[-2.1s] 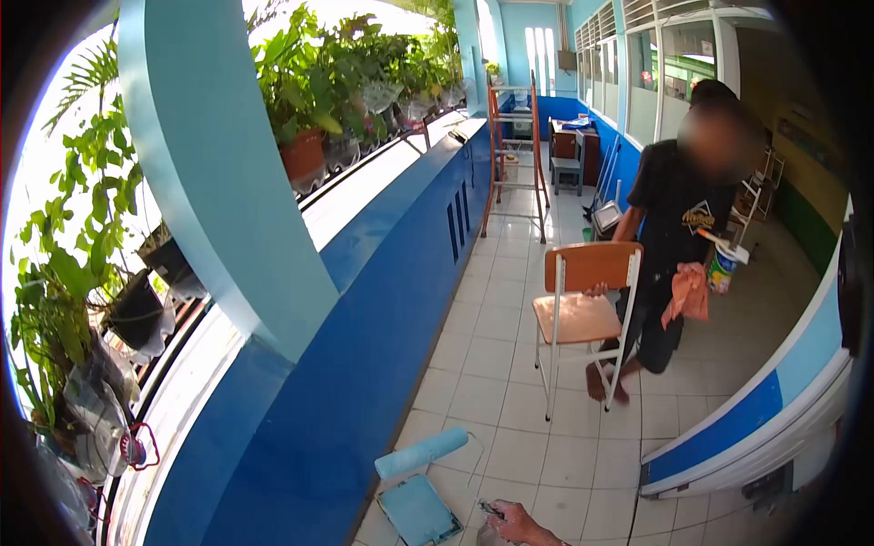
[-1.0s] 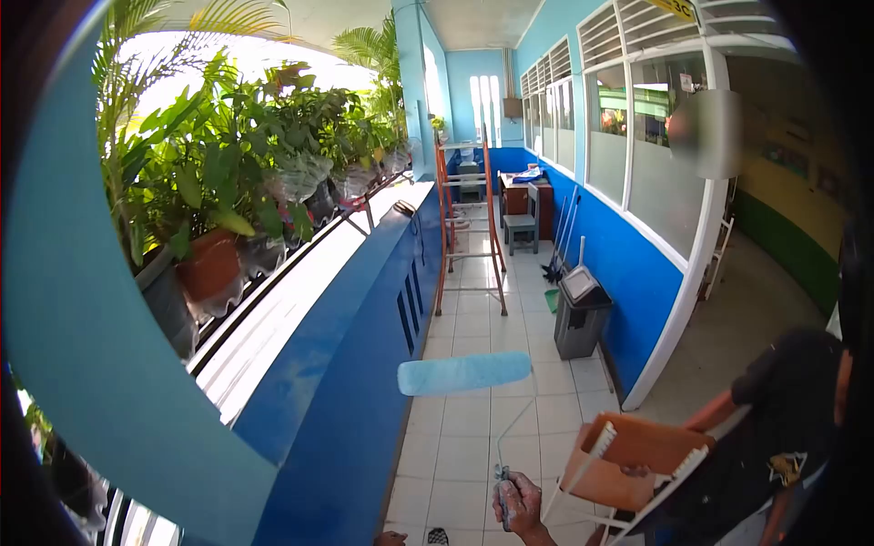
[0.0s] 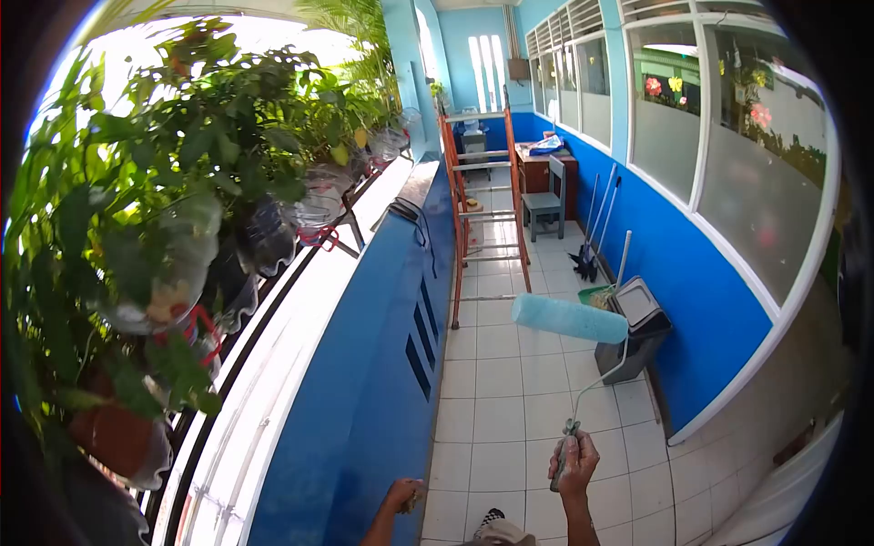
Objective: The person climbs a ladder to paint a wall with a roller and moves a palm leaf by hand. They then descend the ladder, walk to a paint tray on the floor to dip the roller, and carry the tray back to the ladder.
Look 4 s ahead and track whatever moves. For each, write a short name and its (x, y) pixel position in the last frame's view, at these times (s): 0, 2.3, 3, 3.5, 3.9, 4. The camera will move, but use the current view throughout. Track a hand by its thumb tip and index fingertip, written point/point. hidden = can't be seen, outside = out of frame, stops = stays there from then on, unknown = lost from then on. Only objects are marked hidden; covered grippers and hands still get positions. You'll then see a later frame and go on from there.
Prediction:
light blue paint roller: (569, 319) (573, 155) (576, 153) (567, 148) (562, 145) (561, 142)
orange stepladder: (485, 214) (468, 190) (484, 180) stops
left hand: (423, 481)/(423, 487) (510, 177)/(500, 176) (523, 168)/(517, 170) (514, 211)/(507, 213) (506, 217)/(507, 218) (506, 218)/(506, 218)
right hand: (572, 439)/(564, 438) (566, 174)/(565, 178) (568, 172)/(571, 176) (568, 175)/(567, 178) (562, 175)/(560, 178) (559, 170)/(559, 172)

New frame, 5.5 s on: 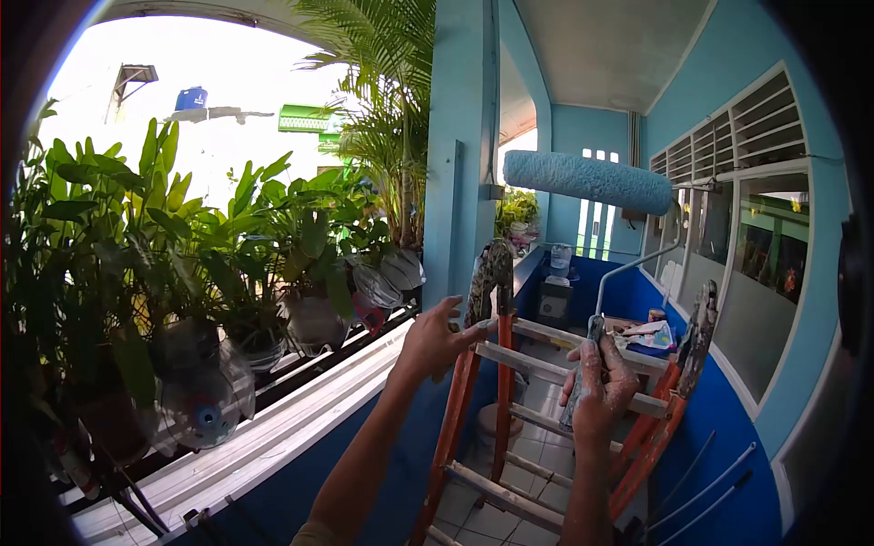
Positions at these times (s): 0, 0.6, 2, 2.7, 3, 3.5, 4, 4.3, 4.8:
light blue paint roller: (587, 180) (574, 147) (590, 138) (574, 101) (576, 84) (530, 95) (512, 84) (524, 118) (598, 223)
left hand: (491, 333)/(462, 310) (484, 331)/(467, 333) (486, 332)/(469, 332) (500, 267)/(484, 281) (498, 266)/(481, 277) (491, 265)/(482, 275) (495, 270)/(486, 284) (499, 266)/(485, 278) (501, 265)/(480, 274)
right hand: (590, 342)/(582, 330) (578, 244)/(569, 252) (571, 205)/(571, 212) (578, 139)/(573, 148) (581, 127)/(583, 132) (533, 137)/(533, 140) (507, 101)/(510, 108) (528, 122)/(536, 126) (635, 229)/(641, 236)

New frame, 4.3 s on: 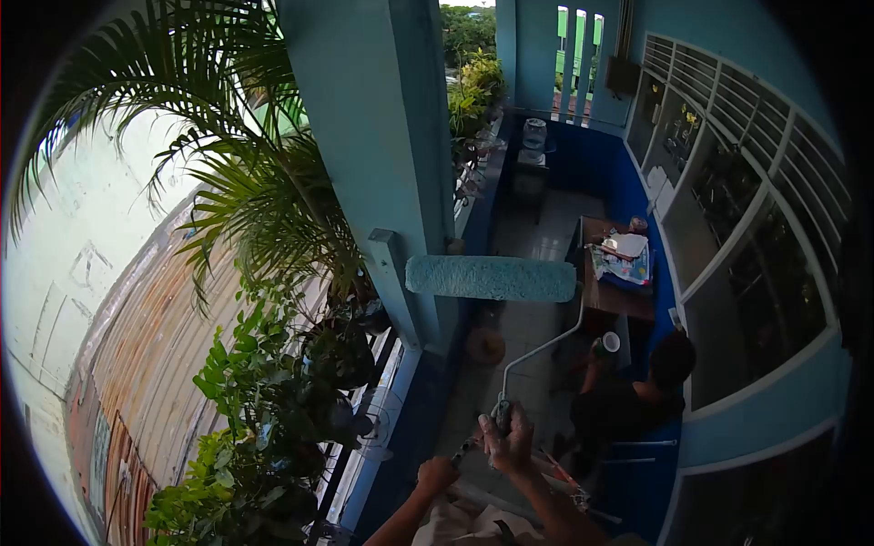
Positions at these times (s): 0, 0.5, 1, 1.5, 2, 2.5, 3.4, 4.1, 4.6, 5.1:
light blue paint roller: (490, 278) (554, 398) (573, 423) (576, 425) (531, 351) (466, 208) (396, 123) (376, 80) outside (387, 147)
left hand: (456, 472)/(447, 472) (457, 473)/(444, 469) (455, 472)/(442, 465) (455, 469)/(448, 468) (460, 467)/(456, 468) (463, 465)/(463, 468) (426, 426)/(420, 438) (396, 488)/(408, 500) (368, 444)/(376, 451) (380, 452)/(394, 466)
right hand: (484, 418)/(494, 421) (547, 496)/(555, 490) (570, 496)/(573, 491) (574, 494)/(577, 493) (563, 455)/(560, 439) (478, 381)/(483, 377) (397, 238)/(395, 273) (368, 188)/(360, 217) (339, 47)/(330, 80) (373, 249)/(369, 272)

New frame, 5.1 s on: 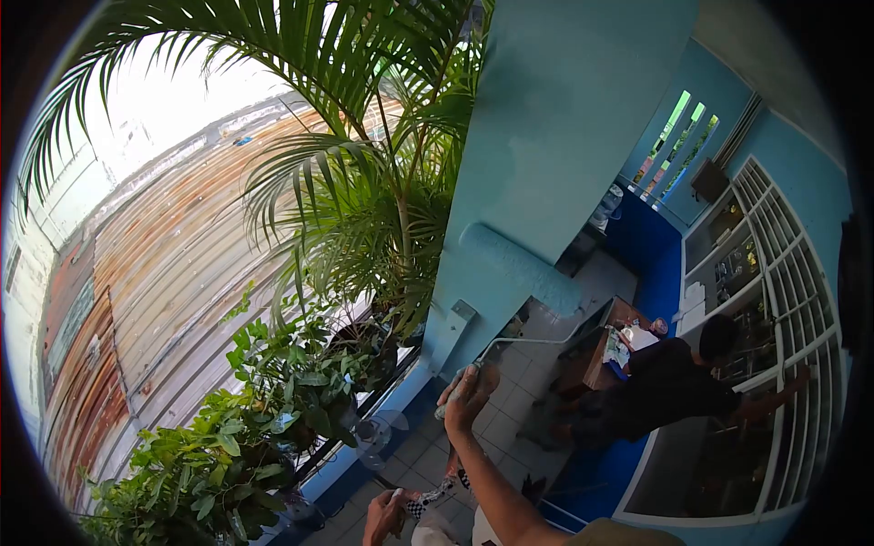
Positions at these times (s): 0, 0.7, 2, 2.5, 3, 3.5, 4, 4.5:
light blue paint roller: (520, 269) (526, 238) (579, 168) (533, 241) (577, 103) (550, 183) (555, 178) (566, 68)
green palm frond: (300, 55) (300, 55) (300, 55) (300, 55) (300, 55) (300, 55) (291, 18) (275, 46)
left hand: (401, 491)/(405, 499) (433, 409)/(429, 390) (424, 413)/(427, 396) (405, 460)/(411, 454) (394, 469)/(400, 467) (422, 257)/(426, 215) (425, 112)/(411, 113) (360, 129)/(353, 138)
right hand: (473, 365)/(460, 377) (471, 350)/(455, 366) (504, 309)/(475, 329) (481, 349)/(459, 367) (507, 254)/(480, 281) (491, 318)/(464, 341) (503, 315)/(477, 316) (496, 223)/(467, 226)

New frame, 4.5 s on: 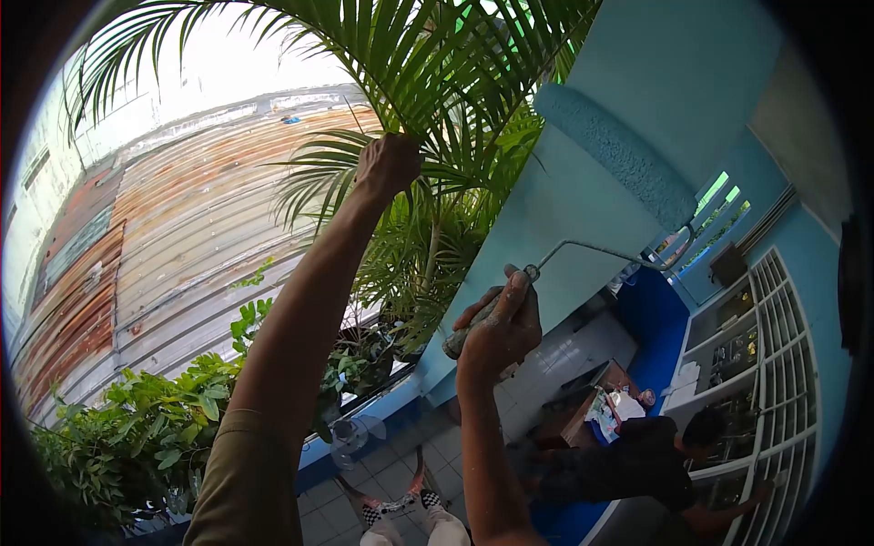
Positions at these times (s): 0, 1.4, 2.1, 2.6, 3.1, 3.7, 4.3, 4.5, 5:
light blue paint roller: (617, 154) (522, 276) (603, 270) (581, 263) (521, 284) (489, 300) (505, 282) (510, 277) (505, 284)
green palm frond: (362, 55) (386, 87) (404, 116) (411, 121) (400, 121) (404, 140) (401, 152) (400, 152) (402, 160)
left hand: (419, 154)/(410, 160) (386, 149)/(398, 154) (438, 215)/(417, 186) (477, 192)/(431, 193) (455, 189)/(423, 190) (444, 186)/(414, 192) (438, 190)/(409, 200) (440, 193)/(412, 197) (438, 198)/(414, 202)
right hand: (524, 277)/(497, 272) (450, 363)/(436, 360) (516, 385)/(496, 378) (499, 374)/(481, 369) (447, 366)/(435, 365) (421, 370)/(410, 370) (428, 355)/(409, 361) (430, 354)/(413, 360) (430, 361)/(413, 369)

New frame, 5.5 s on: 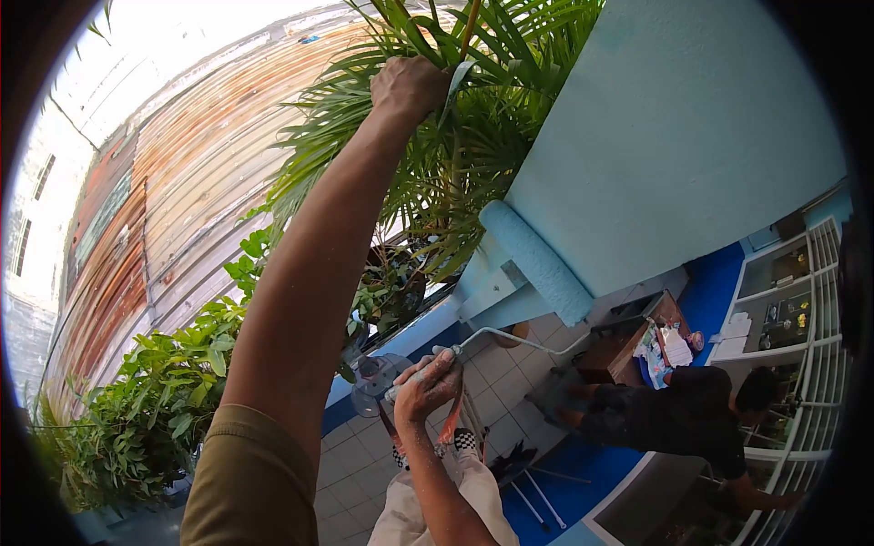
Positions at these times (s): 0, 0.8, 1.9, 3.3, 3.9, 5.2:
light blue paint roller: (537, 261) (534, 257) (520, 269) hidden hidden (720, 49)
green palm frond: (403, 25) (406, 27) (412, 28) outside hidden outside
left hand: (465, 73)/(429, 81) (468, 78)/(430, 86) (474, 82)/(433, 89) (446, 60)/(428, 75) (494, 83)/(475, 45) (414, 37)/(412, 42)

